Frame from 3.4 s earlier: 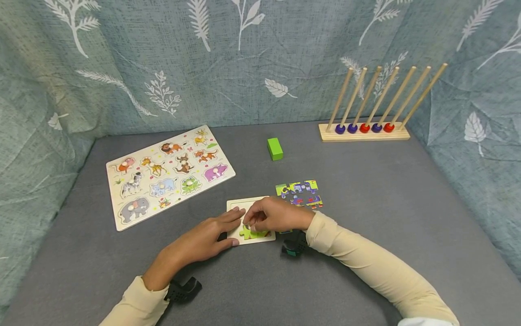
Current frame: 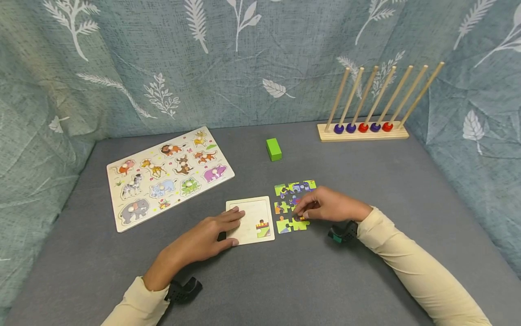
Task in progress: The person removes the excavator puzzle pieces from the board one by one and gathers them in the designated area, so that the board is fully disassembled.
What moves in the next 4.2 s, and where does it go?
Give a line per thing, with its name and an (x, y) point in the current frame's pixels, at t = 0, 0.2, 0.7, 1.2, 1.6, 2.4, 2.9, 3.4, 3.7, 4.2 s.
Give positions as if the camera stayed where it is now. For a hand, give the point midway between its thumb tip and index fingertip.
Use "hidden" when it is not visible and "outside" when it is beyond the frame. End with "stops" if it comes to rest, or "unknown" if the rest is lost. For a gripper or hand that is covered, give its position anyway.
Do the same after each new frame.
orange and green jigsaw piece: (263, 228) (263, 228) (263, 228) (263, 228) (263, 228) (263, 227) (262, 229) (270, 225) (280, 224) hidden
right hand: (288, 213) (285, 213) (268, 213) (256, 218) (254, 217) (251, 221) (251, 223) (258, 217) (267, 217) unknown

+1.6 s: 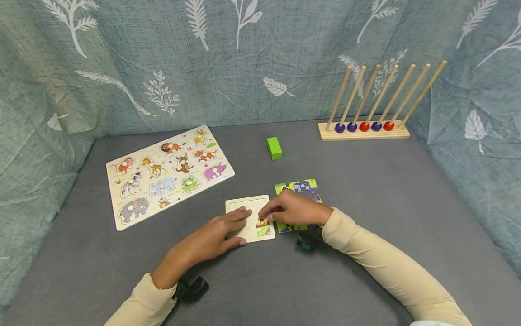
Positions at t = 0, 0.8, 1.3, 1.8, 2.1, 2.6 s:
orange and green jigsaw piece: (264, 227) (263, 227) (263, 229) (271, 224) (280, 223) hidden
right hand: (254, 216) (251, 220) (251, 222) (259, 216) (268, 216) unknown

